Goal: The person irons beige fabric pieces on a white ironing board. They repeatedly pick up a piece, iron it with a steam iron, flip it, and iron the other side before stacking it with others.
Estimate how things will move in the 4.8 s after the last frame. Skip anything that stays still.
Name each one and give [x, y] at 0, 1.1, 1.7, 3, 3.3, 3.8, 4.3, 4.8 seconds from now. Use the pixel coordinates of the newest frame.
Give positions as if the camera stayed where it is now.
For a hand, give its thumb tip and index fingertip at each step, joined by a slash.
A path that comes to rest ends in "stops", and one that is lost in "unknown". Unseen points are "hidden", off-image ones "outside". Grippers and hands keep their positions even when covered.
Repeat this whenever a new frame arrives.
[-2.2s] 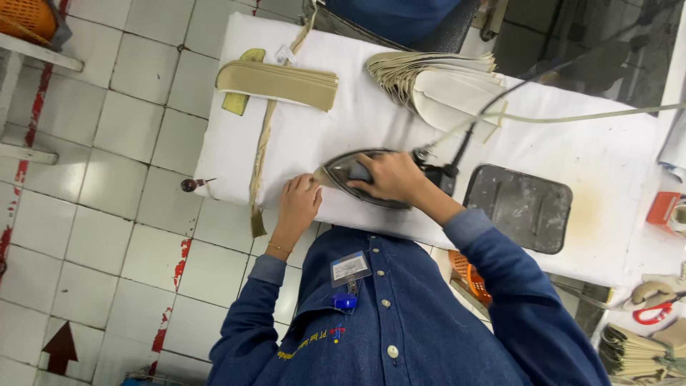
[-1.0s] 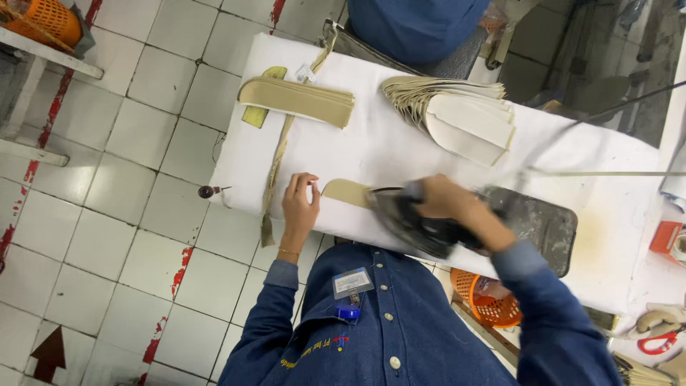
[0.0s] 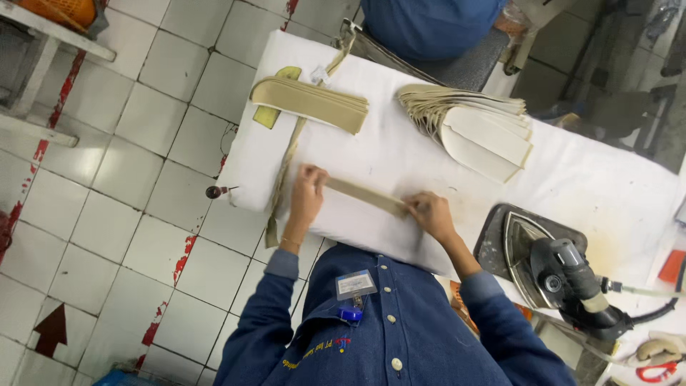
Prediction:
black steam iron: [557, 273] [557, 273] [557, 273] [504, 257] [428, 224] [401, 216] [426, 241] [548, 260]
beige fabric piece: [362, 194] [308, 107] stops
beige fabric piece: [482, 148] [484, 139] [400, 221] [389, 216] [384, 216] [363, 218] [363, 218] [394, 233]
left hand: [325, 177]/[326, 176] [290, 135]/[272, 116] [383, 219]/[397, 206] [391, 224]/[409, 195] [370, 215]/[368, 187] [326, 197]/[327, 185] [332, 200]/[332, 193] [356, 204]/[347, 198]
right hand: [404, 207]/[406, 202] [470, 138]/[470, 132] [413, 210]/[408, 206] [480, 263]/[497, 240] [403, 233]/[406, 206] [395, 233]/[371, 208] [418, 240]/[417, 214] [553, 251]/[557, 237]

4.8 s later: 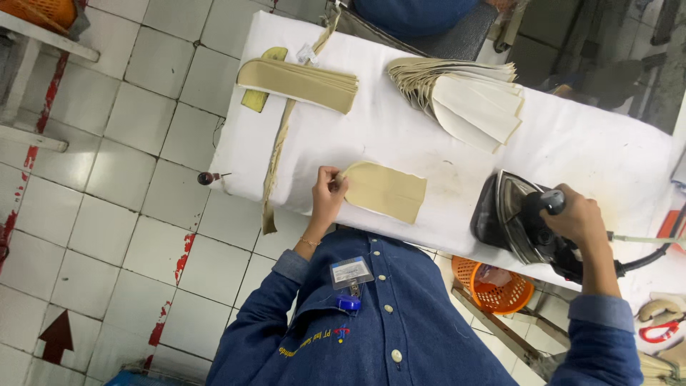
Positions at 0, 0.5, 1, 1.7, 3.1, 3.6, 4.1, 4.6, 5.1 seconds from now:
black steam iron: [541, 222] [550, 226] [550, 226] [550, 226] [511, 217] [397, 184] [343, 167] [382, 175] [502, 218]
beige fabric piece: [384, 191] [392, 199] [404, 199] [373, 184] [364, 183] [331, 172] [388, 201] [388, 201] [371, 182]
left hand: [347, 180]/[338, 174] [344, 176]/[343, 174] [345, 184]/[337, 168] [339, 179]/[346, 164] [381, 214]/[395, 198] [332, 198]/[333, 181] [277, 180]/[288, 176] [288, 183]/[293, 175] [322, 167]/[328, 160]
right hand: [546, 212]/[549, 198] [422, 203]/[420, 208] [443, 205]/[461, 183] [394, 206]/[380, 186] [500, 220]/[518, 195] [373, 191]/[384, 172] [335, 181]/[324, 165] [377, 182]/[366, 165] [493, 208]/[502, 201]

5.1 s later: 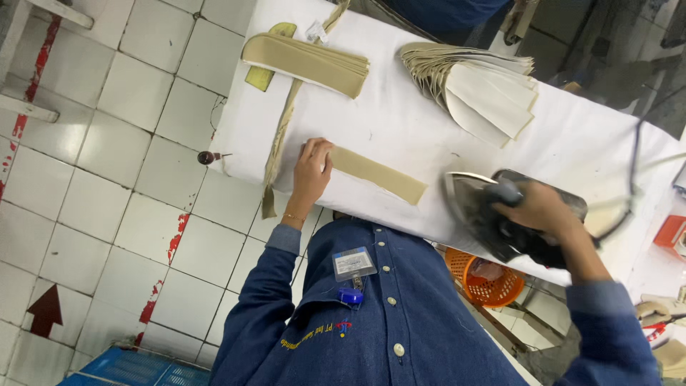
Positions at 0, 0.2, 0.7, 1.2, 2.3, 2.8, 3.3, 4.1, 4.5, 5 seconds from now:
black steam iron: [506, 219] [550, 225] [552, 225] [552, 225] [552, 225] [552, 225] [552, 225] [515, 218] [417, 181] [390, 170]
beige fabric piece: [375, 174] [377, 175] [368, 182] [316, 132] [285, 118] stops
beige fabric piece: [488, 103] [488, 103] [488, 103] [488, 103] [489, 91] [381, 200] [370, 176] [377, 174] [359, 163] [335, 164]
left hand: [326, 155]/[333, 148] [342, 155]/[342, 143] [330, 172]/[334, 172] [264, 120]/[259, 101] [310, 163]/[317, 144] [370, 196]/[374, 184] [383, 194]/[395, 174] [383, 197]/[396, 165] [351, 175]/[343, 148] [317, 169]/[317, 156]
right hand: [497, 207]/[506, 201] [545, 215]/[555, 210] [408, 193]/[408, 185] [362, 139]/[367, 135] [504, 96]/[509, 96] [402, 184]/[391, 188] [403, 168]/[409, 160] [502, 226]/[515, 201] [386, 192]/[397, 168] [384, 175]/[374, 152]

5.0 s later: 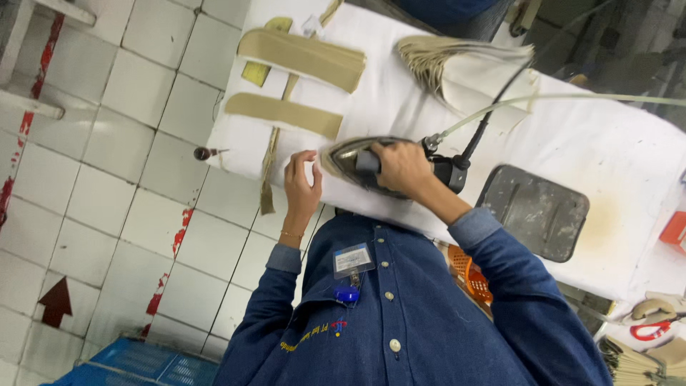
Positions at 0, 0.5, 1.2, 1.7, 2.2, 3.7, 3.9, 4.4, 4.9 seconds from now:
black steam iron: [388, 166] [482, 217] [560, 229] [560, 229] [560, 229] [541, 224] [482, 207] [383, 169] [358, 164]
beige fabric piece: [332, 160] [376, 168] [407, 177] [402, 174] [374, 182] [373, 180] [368, 180] [327, 169] [401, 200]
left hand: [314, 165]/[314, 152] [334, 167]/[327, 154] [357, 154]/[356, 153] [334, 155]/[340, 150] [333, 164]/[324, 162] [390, 210]/[405, 190] [384, 209]/[399, 191] [339, 200]/[336, 185] [279, 182]/[283, 177]
right hand: [383, 171]/[373, 148] [479, 204]/[481, 188] [436, 186]/[435, 191] [449, 186]/[474, 166] [417, 189]/[419, 185] [526, 216]/[545, 195] [465, 220]/[471, 194] [352, 176]/[353, 146] [345, 176]/[339, 156]

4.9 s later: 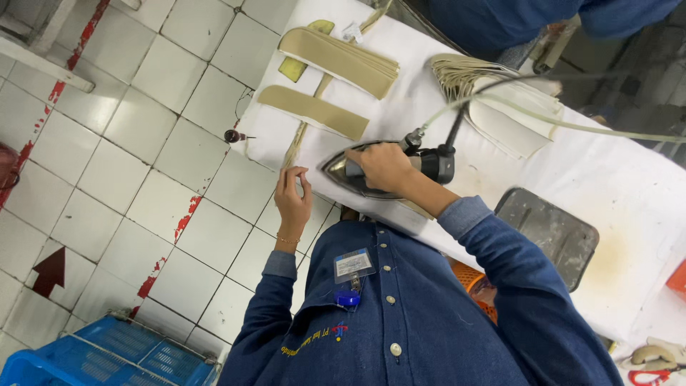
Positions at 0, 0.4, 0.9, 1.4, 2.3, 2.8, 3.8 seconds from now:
black steam iron: [381, 168] [387, 172] [442, 206] [541, 245] [563, 256] stops
beige fabric piece: [416, 208] [416, 208] [416, 208] [394, 187] [317, 121] [312, 113] [307, 113]
beige fabric piece: [512, 119] [512, 119] [512, 119] [512, 119] [512, 119] [512, 119] [416, 153]
left hand: [302, 176]/[307, 171] [306, 169]/[312, 166] [307, 176]/[314, 174] [338, 166]/[345, 161] [270, 103]/[273, 98] [270, 91]/[264, 80] [421, 173]/[444, 164]
right hand: [365, 179]/[363, 159] [377, 184]/[359, 161] [435, 217]/[421, 189] [549, 237]/[546, 222] [363, 135]/[365, 125] [409, 125]/[411, 122] [438, 170]/[434, 161]

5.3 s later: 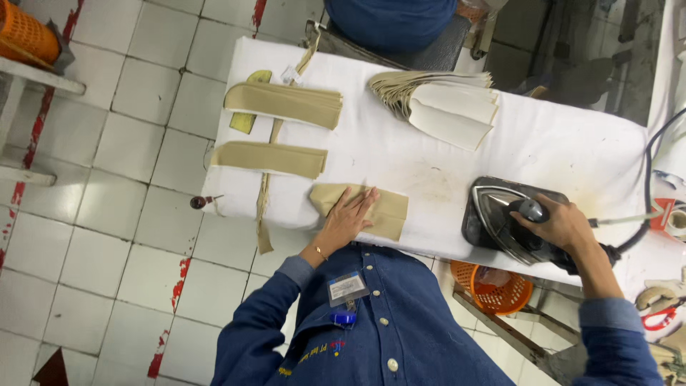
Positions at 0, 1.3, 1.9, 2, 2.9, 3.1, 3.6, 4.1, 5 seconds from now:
black steam iron: [531, 225] [382, 198] [535, 226] [538, 228] [545, 231] [545, 231] [545, 231] [545, 231] [538, 227]
beige fabric piece: [360, 209] [330, 195] [369, 205] [369, 205] [395, 199] [387, 199] [366, 205] [373, 207] [366, 206]
left hand: [371, 224]/[377, 193] [300, 200]/[299, 190] [336, 198]/[323, 189] [335, 193]/[324, 188] [341, 195]/[329, 179] [339, 192]/[337, 189] [342, 208]/[349, 192] [358, 216]/[364, 201] [378, 225]/[395, 211]
right hand: [515, 216]/[526, 193] [372, 203]/[356, 178] [537, 219]/[527, 199] [539, 222]/[534, 199] [446, 203]/[468, 180] [436, 207]/[442, 200] [402, 228]/[384, 210] [404, 237]/[398, 213] [535, 206]/[555, 196]

